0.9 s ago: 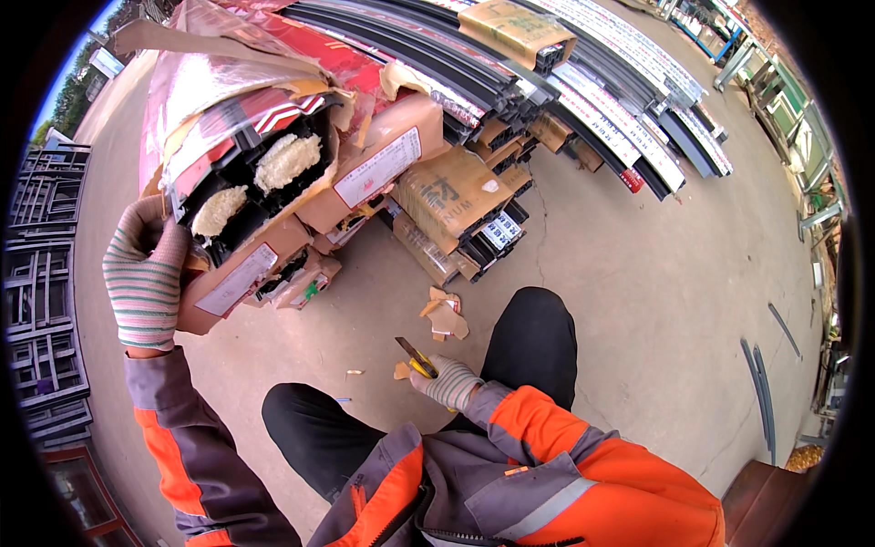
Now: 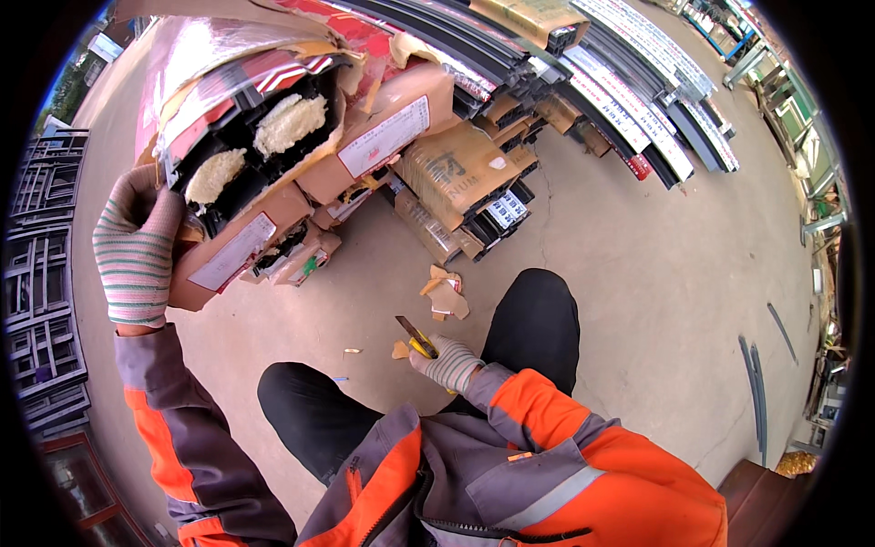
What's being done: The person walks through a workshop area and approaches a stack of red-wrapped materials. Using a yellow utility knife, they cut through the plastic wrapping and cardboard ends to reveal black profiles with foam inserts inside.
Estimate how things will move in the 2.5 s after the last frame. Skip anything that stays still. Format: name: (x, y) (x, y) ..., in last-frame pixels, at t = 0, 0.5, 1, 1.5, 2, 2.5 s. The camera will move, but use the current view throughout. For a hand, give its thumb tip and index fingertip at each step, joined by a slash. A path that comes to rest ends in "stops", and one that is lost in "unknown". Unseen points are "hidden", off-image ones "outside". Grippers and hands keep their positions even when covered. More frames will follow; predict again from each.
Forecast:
yellow utility knife: (420, 341) (415, 342) (413, 342) (419, 331) (429, 325) (505, 225)
left hand: (167, 191)/(168, 176) (166, 198)/(165, 182) (168, 198)/(166, 185) (169, 198)/(167, 186) (176, 189)/(174, 186) (193, 180)/(189, 178)
right hand: (409, 355)/(419, 353) (406, 357)/(420, 353) (406, 358)/(416, 350) (408, 347)/(417, 342) (416, 341)/(422, 325) (480, 229)/(482, 210)

